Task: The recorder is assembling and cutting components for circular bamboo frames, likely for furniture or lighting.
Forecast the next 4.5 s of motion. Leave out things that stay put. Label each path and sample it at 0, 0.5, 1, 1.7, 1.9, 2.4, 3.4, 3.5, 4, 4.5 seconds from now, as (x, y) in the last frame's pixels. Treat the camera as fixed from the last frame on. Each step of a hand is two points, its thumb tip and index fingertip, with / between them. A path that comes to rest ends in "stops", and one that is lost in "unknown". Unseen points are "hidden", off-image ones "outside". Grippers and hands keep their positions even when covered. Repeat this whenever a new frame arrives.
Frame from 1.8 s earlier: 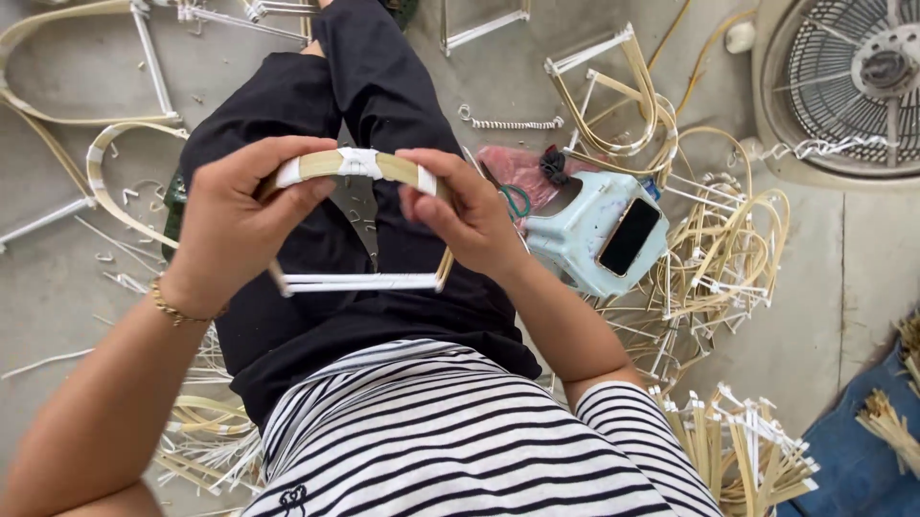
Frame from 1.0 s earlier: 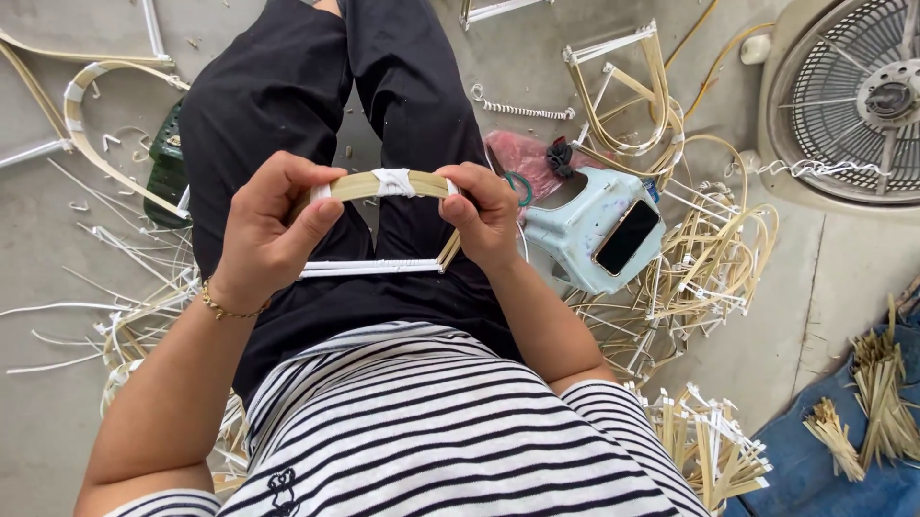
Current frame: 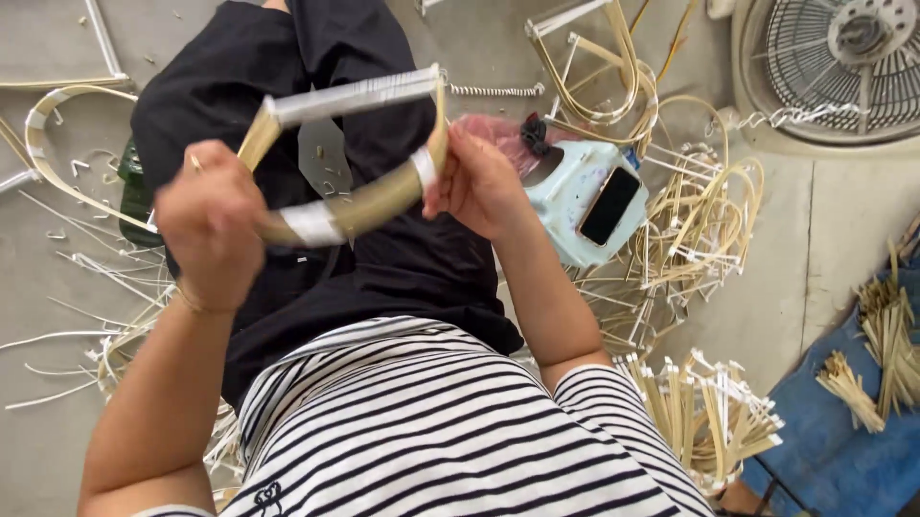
U-shaped bamboo frame with white crossbars: (345, 158) (353, 182) (389, 178) (370, 168) (362, 168) (334, 191) (300, 241) (304, 240) hidden hidden
left hand: (262, 202)/(260, 224) (257, 123)/(270, 191) (296, 128)/(345, 129) (346, 250)/(333, 215) (280, 159)/(208, 87) (223, 115)/(227, 94) (406, 264)/(392, 252) (404, 263)/(391, 255) unknown
right hand: (469, 134)/(437, 149) (417, 178)/(408, 142) (485, 175)/(460, 138) (500, 128)/(462, 144) (495, 140)/(466, 171) (469, 233)/(442, 260) (421, 252)/(441, 265) (418, 254)/(432, 266) (511, 159)/(511, 155) (507, 181)/(511, 169)

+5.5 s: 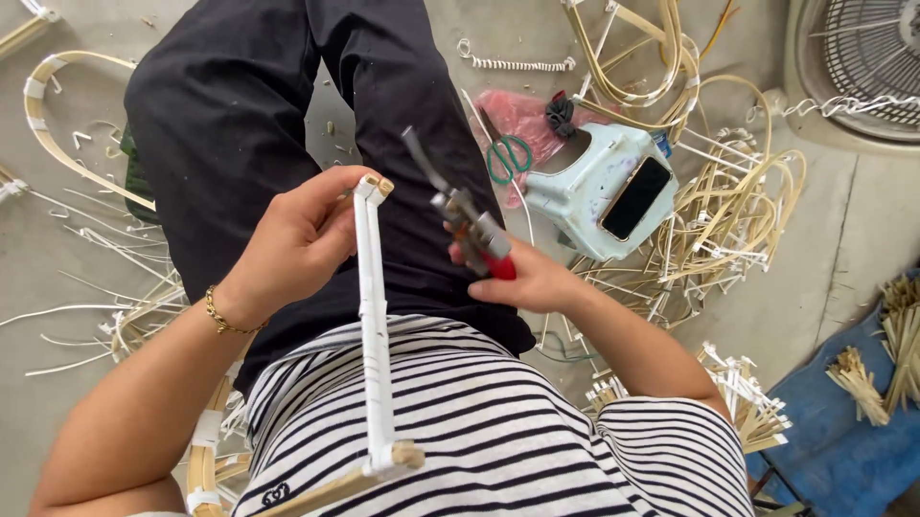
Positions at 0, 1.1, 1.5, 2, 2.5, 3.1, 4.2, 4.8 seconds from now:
U-shaped bamboo frame with white crossbars: (295, 395) (291, 385) (265, 246) (257, 342) (218, 288) (212, 329) (186, 334) (283, 381)
red-handled pruning shears: (467, 223) (438, 217) (427, 121) (451, 164) (425, 241) (394, 227) (478, 222) (431, 238)
left hand: (366, 211)/(384, 187) (344, 204)/(359, 189) (192, 172)/(184, 104) (335, 200)/(350, 198) (295, 251)/(298, 236) (341, 317)/(336, 297) (256, 146)/(273, 95) (359, 223)/(382, 207)
right hand: (473, 294)/(455, 230) (441, 256)/(437, 225) (401, 206)/(397, 144) (445, 241)/(430, 171) (448, 273)/(441, 217) (362, 305)/(388, 310) (491, 279)/(474, 234) (460, 302)/(426, 206)

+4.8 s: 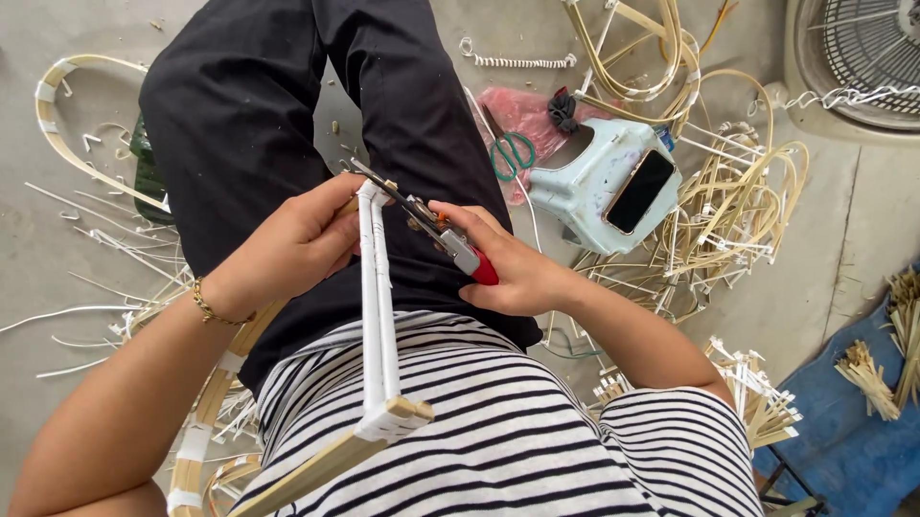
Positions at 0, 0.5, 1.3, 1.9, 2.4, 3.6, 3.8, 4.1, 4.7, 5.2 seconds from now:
U-shaped bamboo frame with white crossbars: (295, 373) (285, 344) hidden hidden hidden hidden hidden hidden outside outside
U-shaped bamboo frame with white crossbars: (624, 40) (624, 40) (624, 40) (624, 40) (624, 40) (570, 10) (517, 3) (607, 53) (427, 107) (381, 190)
red-handled pruning shears: (438, 233) (428, 226) (518, 145) (484, 123) (499, 89) (487, 128) stops
left hand: (368, 218)/(391, 202) (362, 210)/(385, 203) (25, 158)/outside (198, 124)/(171, 86) (193, 129)/(172, 96) (183, 129)/(164, 98) (181, 128)/(162, 99) (238, 102)/(216, 61) (341, 186)/(323, 108) (299, 198)/(278, 166)
right hand: (467, 296)/(433, 201) (446, 269)/(427, 210) (511, 178)/(519, 171) (489, 159)/(496, 118) (495, 133)/(517, 88) (561, 49)/(581, 13) (554, 57)/(562, 23) (731, 107)/(656, 117) (572, 105)/(530, 67) (497, 167)/(460, 115)

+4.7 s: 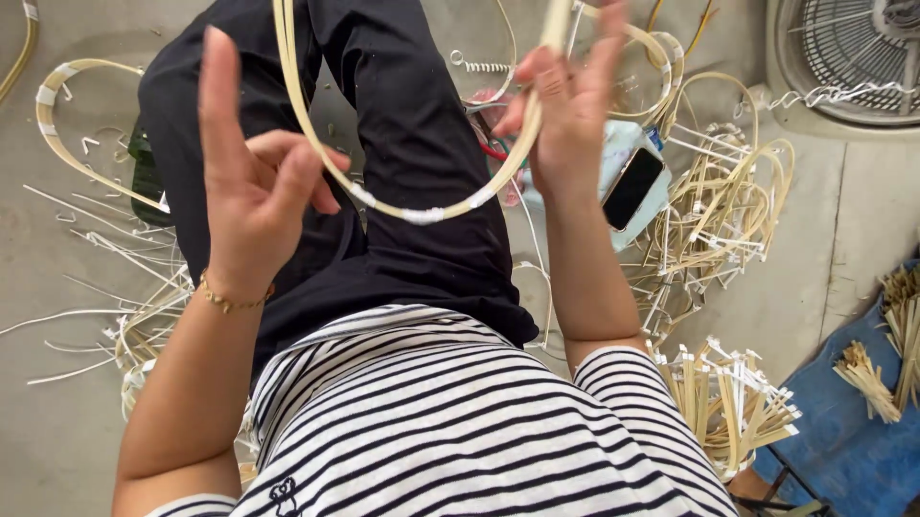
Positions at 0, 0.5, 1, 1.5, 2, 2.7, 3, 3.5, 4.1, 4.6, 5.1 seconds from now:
U-shaped bamboo frame with white crossbars: (420, 93) (375, 170) (376, 169) (396, 173) (376, 167) (380, 135) (383, 162) (379, 179) (364, 180) (303, 247) (308, 244)
left hand: (335, 160)/(318, 85) (294, 172)/(274, 141) (329, 165)/(316, 125) (341, 162)/(331, 136) (320, 180)/(318, 159) (297, 128)/(277, 79) (296, 125)/(295, 77) (297, 129)/(304, 88) (223, 81)/(274, 64) (410, 243)/(398, 238) (412, 261)/(408, 246)
right hand: (557, 85)/(518, 52) (485, 144)/(451, 96) (424, 161)/(423, 110) (457, 153)/(447, 121) (489, 129)/(480, 90) (528, 112)/(497, 133) (515, 213)/(477, 222) (481, 239)/(448, 247) (485, 232)/(451, 244) (455, 236)/(444, 259) (434, 253)/(446, 271)

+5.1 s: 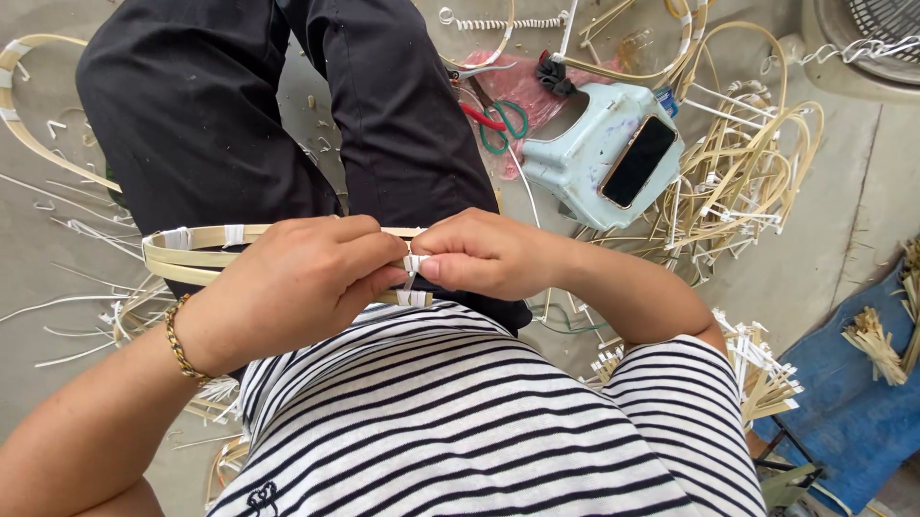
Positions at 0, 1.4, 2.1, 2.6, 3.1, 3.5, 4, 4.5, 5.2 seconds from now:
U-shaped bamboo frame with white crossbars: (287, 263) hidden (293, 392) (293, 406) (274, 313) (293, 302) (266, 382) (281, 363) hidden
red-handled pruning shears: (474, 106) (464, 100) (445, 229) (432, 239) (428, 173) (379, 115) (431, 205) (397, 210) (497, 104)
right hand: (423, 269)/(438, 284) (492, 113)/(491, 66) (480, 300)/(439, 203) (462, 301)/(429, 207) (426, 253)/(407, 197) (373, 208)/(346, 136) (459, 264)/(431, 200) (442, 247)/(425, 180) (481, 139)/(520, 110)

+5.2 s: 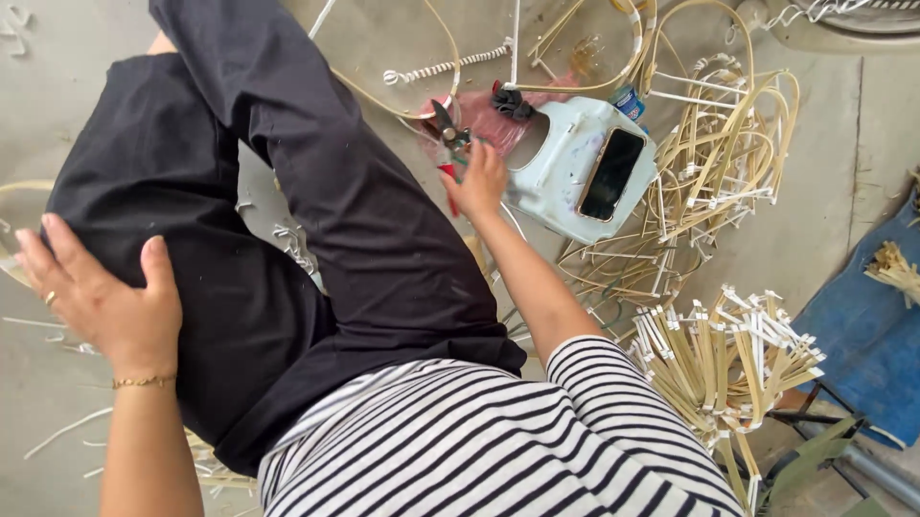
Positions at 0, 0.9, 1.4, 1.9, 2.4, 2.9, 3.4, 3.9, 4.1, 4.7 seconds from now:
U-shaped bamboo frame with white crossbars: (391, 50) (391, 50) (509, 19) (283, 155) (236, 182) (227, 233) (308, 241) (132, 294) (158, 276) (199, 246)
dark gray cloth with red trim: (510, 102) (510, 102) (510, 102) (510, 102) (516, 102) (475, 126) (270, 232) (268, 255) (269, 255) (261, 181)
left hand: (151, 249)/(55, 226) (155, 241)/(79, 217) (145, 250)/(78, 228) (241, 181)/(241, 147) (311, 237)/(310, 205) (323, 258)/(327, 207) (271, 291)/(281, 244) (254, 303)/(247, 245) (253, 304)/(249, 246) (254, 297)/(255, 252)
right hand: (444, 181)/(474, 147) (455, 94)/(459, 82) (463, 67)/(473, 68) (491, 166)/(504, 154) (514, 120)/(517, 107) (494, 133)/(486, 115) (262, 250)/(255, 218) (279, 274)/(253, 236) (267, 262)/(254, 236) (233, 215)/(243, 192)

